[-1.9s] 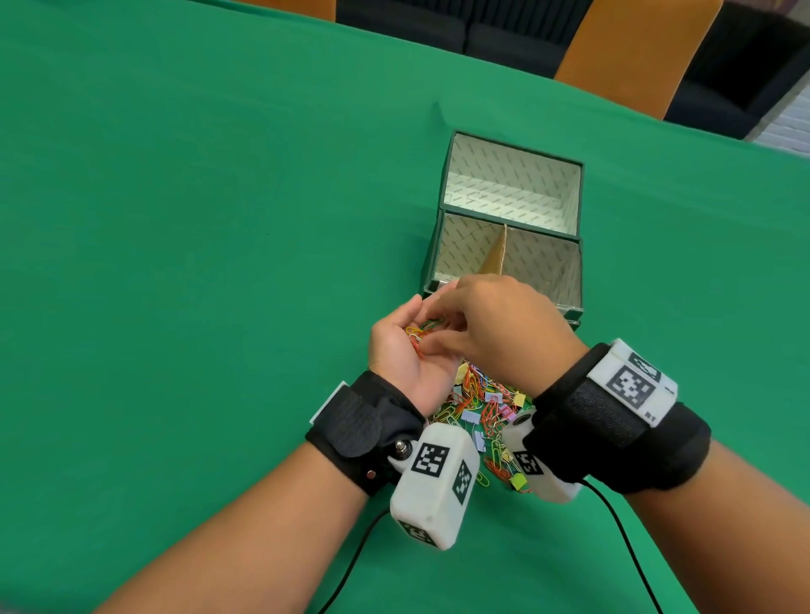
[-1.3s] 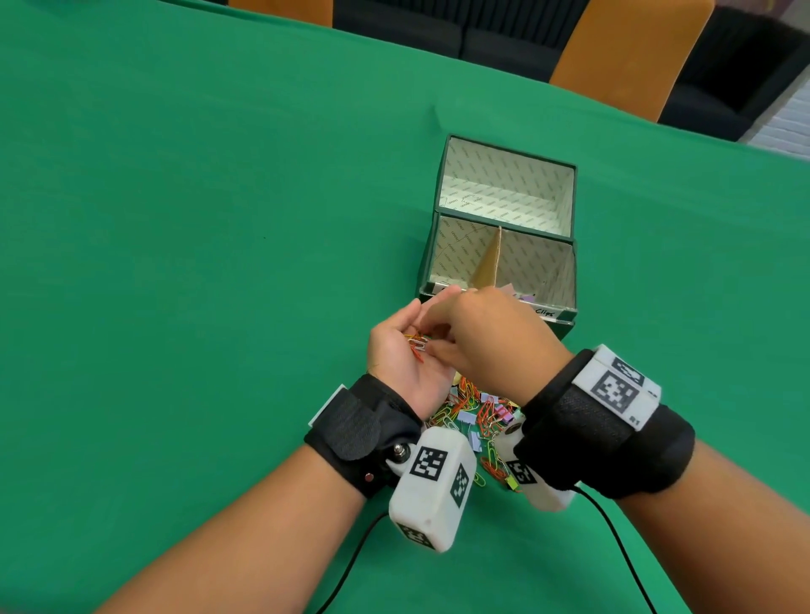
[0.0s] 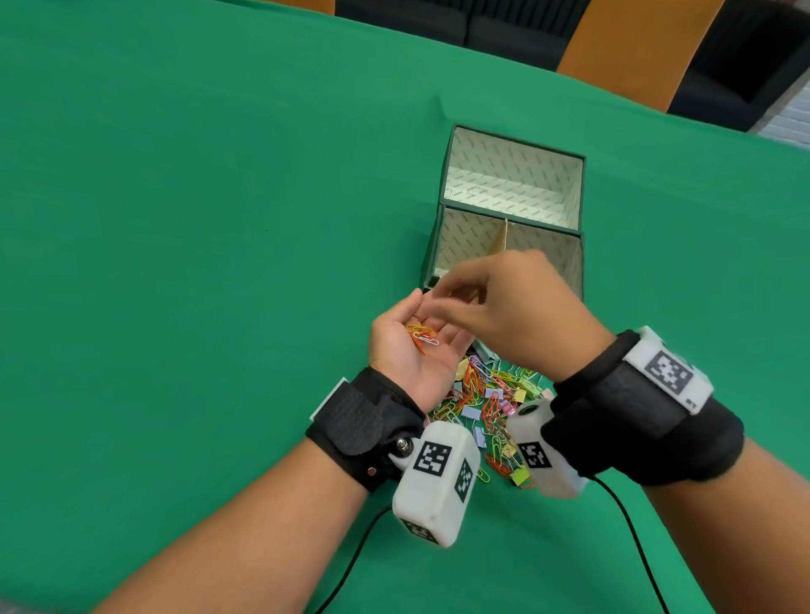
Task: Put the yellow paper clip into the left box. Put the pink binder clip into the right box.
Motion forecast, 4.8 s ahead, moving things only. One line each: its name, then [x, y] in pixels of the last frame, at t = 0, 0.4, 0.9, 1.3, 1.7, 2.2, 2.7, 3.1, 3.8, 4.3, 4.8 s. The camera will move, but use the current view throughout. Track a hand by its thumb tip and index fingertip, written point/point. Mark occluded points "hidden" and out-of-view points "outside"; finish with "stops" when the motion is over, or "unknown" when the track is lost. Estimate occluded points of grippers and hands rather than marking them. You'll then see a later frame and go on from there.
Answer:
yellow and orange paper clips: [421, 334] [417, 330] [473, 227] hidden hidden hidden hidden hidden hidden hidden hidden
handful of mixed colored clips: hidden hidden hidden hidden [466, 382] [466, 382] [469, 398] [466, 400] [464, 391] stops
pink binder clip: hidden hidden hidden hidden [423, 431] [423, 431] [423, 431] [444, 443] [458, 442] [456, 429] hidden
left hand: [423, 295]/[455, 291] [422, 298]/[460, 291] [421, 296]/[463, 293] [431, 289]/[467, 287] [458, 320]/[478, 323] [411, 349]/[422, 329] [451, 441]/[426, 347] [441, 451]/[460, 356] [447, 439]/[468, 362] [420, 428]/[427, 384] [435, 410]/[454, 406]
right hand: [423, 303]/[432, 302] [436, 334]/[418, 334] [473, 232]/[471, 230] [496, 238]/[492, 247] [542, 332]/[547, 329] [504, 387]/[528, 348] [499, 480]/[532, 379] [480, 488]/[503, 357] [439, 485]/[471, 342] [432, 468]/[468, 335] [435, 448]/[455, 350]

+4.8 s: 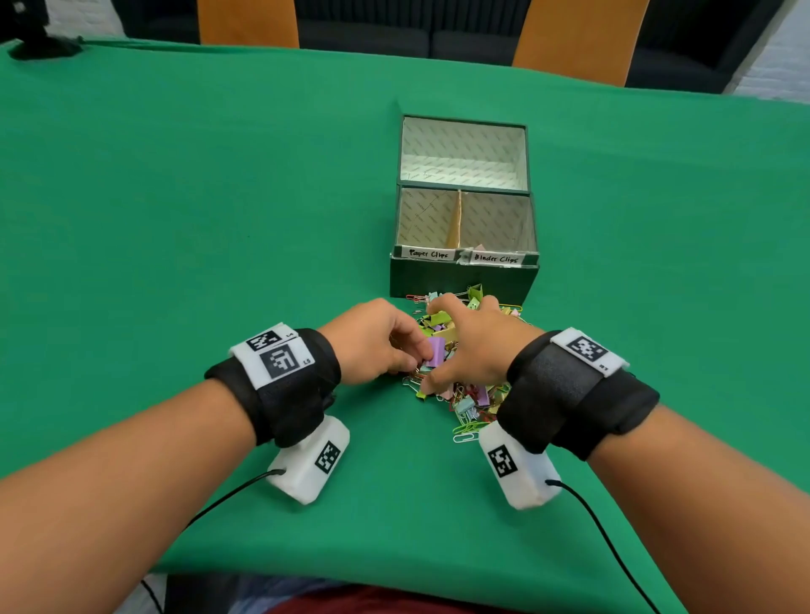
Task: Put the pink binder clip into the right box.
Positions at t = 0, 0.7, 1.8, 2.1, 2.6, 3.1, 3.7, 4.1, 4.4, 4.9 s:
handful of mixed colored clips: [438, 342] [430, 335] [467, 297] [445, 295] [429, 292] [424, 280] [421, 284] [416, 285] stops
purple binder clip tangled with a small yellow clip: hidden hidden hidden hidden hidden [448, 262] [446, 269] [442, 267] [444, 257] [469, 236]
large yellow binder clip: hidden hidden hidden hidden [429, 283] [413, 260] [414, 262] [409, 263] stops
left hand: [416, 365]/[432, 359] [419, 378]/[423, 352] [442, 253]/[475, 278] [439, 277]/[464, 268] [416, 279]/[447, 281] [408, 259]/[433, 246] [412, 259]/[438, 247] [404, 267]/[432, 252] stops
right hand: [418, 397]/[430, 313] [418, 365]/[420, 306] [464, 327]/[455, 293] [441, 324]/[426, 284] [419, 316]/[409, 247] [449, 217]/[442, 218] [454, 257]/[429, 249] [445, 269]/[434, 261] [445, 257]/[445, 251] [477, 215]/[457, 215]

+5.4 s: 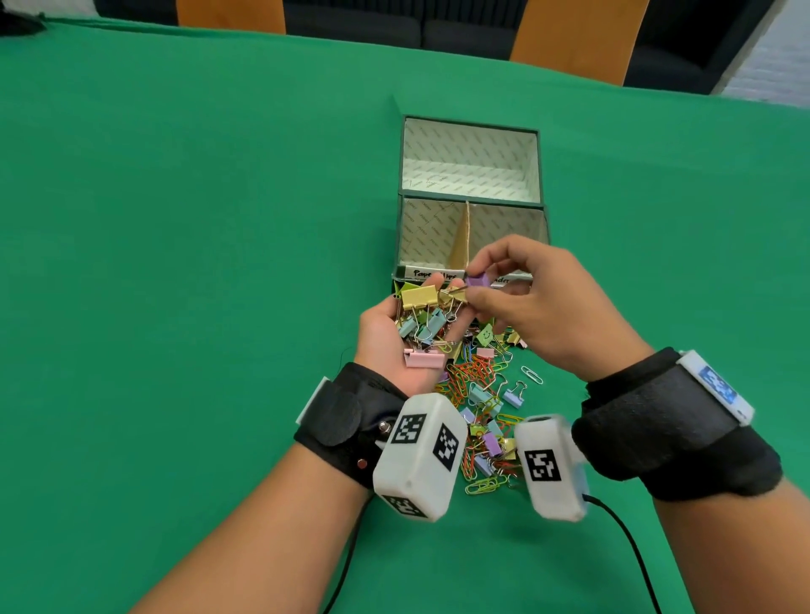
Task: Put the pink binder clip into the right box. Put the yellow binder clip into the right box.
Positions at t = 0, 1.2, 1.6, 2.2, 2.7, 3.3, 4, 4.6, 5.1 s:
handful of mixed colored clips: [427, 319] [423, 316] [422, 315] [419, 319] [421, 315] [427, 315] [413, 311] [410, 313] [419, 311]
purple binder clip tangled with a small yellow clip: [476, 282] [534, 228] hidden hidden hidden hidden hidden hidden hidden
large yellow binder clip: [419, 297] [417, 296] [415, 294] [417, 296] [430, 279] [526, 222] hidden hidden hidden
pink binder clip: [424, 360] [423, 357] [422, 356] [422, 357] [423, 356] [424, 358] [418, 355] [421, 301] [503, 199]
right hand: [464, 290]/[470, 276] [528, 220]/[541, 199] [494, 231]/[493, 233] [432, 277]/[427, 272] [440, 286]/[442, 275] [523, 227]/[529, 223] [411, 372]/[397, 346] [421, 304]/[414, 303] [502, 202]/[506, 191]

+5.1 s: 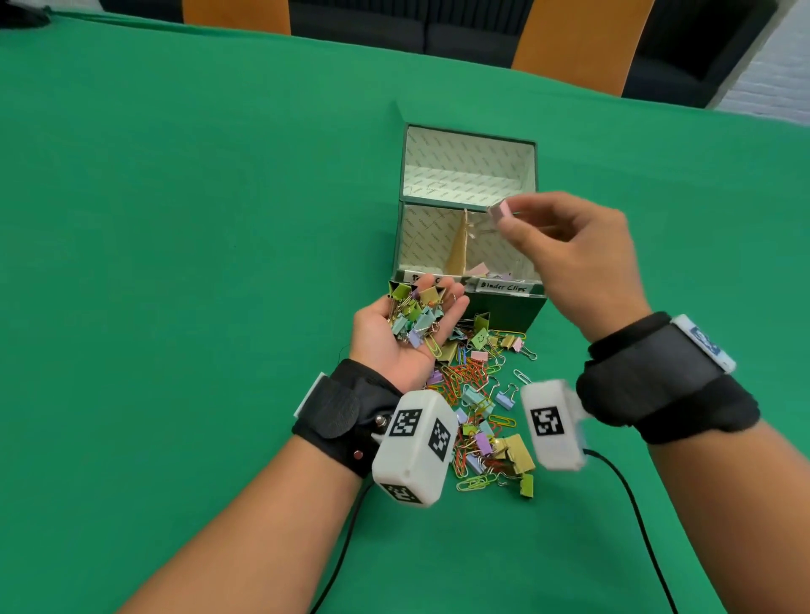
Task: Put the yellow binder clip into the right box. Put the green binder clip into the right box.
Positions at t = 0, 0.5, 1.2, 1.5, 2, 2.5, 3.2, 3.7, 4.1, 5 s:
medium yellow binder clip: [429, 296] [432, 298] [438, 299] [441, 289] [447, 268] [485, 225] [469, 267] stops
light blue binder clip: hidden hidden hidden hidden [433, 315] [436, 311] [434, 307] [452, 269] [514, 260] hidden
green binder clip: [400, 292] [403, 293] [407, 295] [405, 296] [402, 294] [403, 294] [398, 293] [399, 294] [401, 293] [412, 280]
right hand: [499, 214]/[502, 204] [459, 263]/[454, 259] [436, 273]/[444, 280] [427, 289]/[439, 299] [454, 264]/[463, 272] [501, 217]/[508, 224] [439, 288]/[470, 303] [467, 270]/[474, 277] [512, 252]/[525, 262] [425, 279]/[399, 271]

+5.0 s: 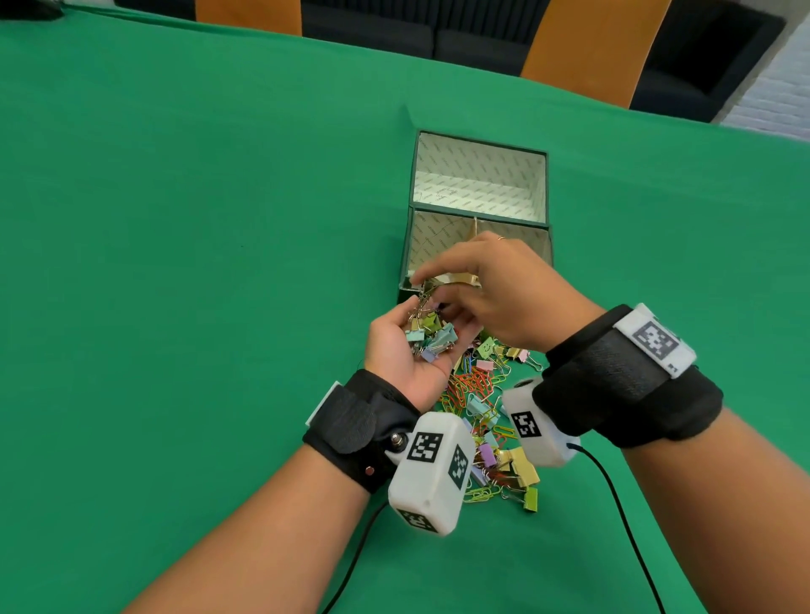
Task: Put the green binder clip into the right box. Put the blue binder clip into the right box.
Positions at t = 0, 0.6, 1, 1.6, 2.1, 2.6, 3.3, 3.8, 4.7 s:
green binder clip: [421, 287] [538, 221] hidden hidden hidden hidden hidden hidden hidden
large teal binder clip: [440, 338] [439, 337] [435, 335] [436, 311] [499, 223] hidden hidden hidden hidden
small purple binder clip: [430, 303] [434, 304] [430, 302] [420, 296] [421, 296] [426, 298] [448, 289] [538, 229] hidden
left hand: [421, 295]/[448, 297] [421, 296]/[457, 293] [417, 294]/[451, 290] [418, 294]/[449, 296] [417, 296]/[451, 293] [422, 296]/[453, 293] [427, 295]/[449, 288] [427, 298]/[462, 294] [438, 300]/[460, 299]
right hand: [434, 287]/[408, 278] [531, 226]/[531, 204] [450, 313]/[441, 298] [451, 308]/[433, 294] [512, 229]/[510, 210] [492, 250]/[486, 247] [442, 296]/[428, 282] [529, 232]/[533, 226] [437, 304]/[423, 306]

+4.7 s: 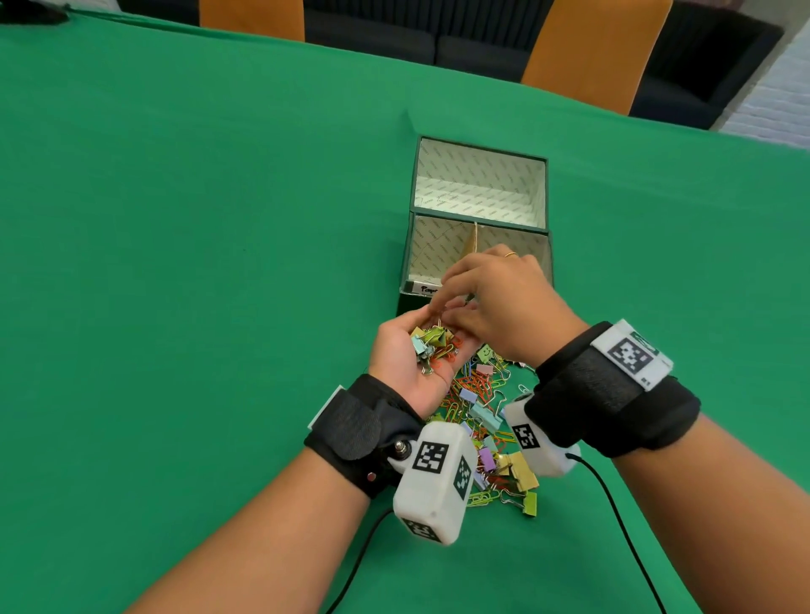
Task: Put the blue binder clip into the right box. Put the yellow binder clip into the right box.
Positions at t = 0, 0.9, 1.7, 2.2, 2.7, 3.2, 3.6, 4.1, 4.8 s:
handful of mixed colored clips: [434, 344] [429, 341] [423, 342] [427, 338] [426, 338] [423, 343] [432, 339] [425, 337] [416, 354]
green binder clip: [434, 335] [519, 234] [504, 266] [494, 288] [494, 288] [494, 288] [494, 288] [494, 288] hidden
small blue binder clip: [419, 346] [413, 341] [472, 277] [513, 232] hidden hidden hidden hidden hidden
small yellow binder clip: [418, 333] [414, 331] [409, 334] [409, 332] [411, 332] [412, 331] [451, 274] hidden hidden
left hand: [438, 304]/[460, 303] [430, 304]/[465, 299] [424, 301]/[444, 297] [423, 301]/[455, 294] [423, 302]/[457, 297] [422, 301]/[445, 295] [426, 304]/[459, 298] [421, 300]/[456, 295] [420, 305]/[450, 302]
right hand: [438, 308]/[424, 310] [538, 238]/[536, 238] [425, 326]/[404, 317] [519, 225]/[524, 219] [433, 305]/[440, 304] [413, 325]/[403, 324] [458, 266]/[457, 260] [486, 267]/[493, 275] [415, 343]/[399, 339]

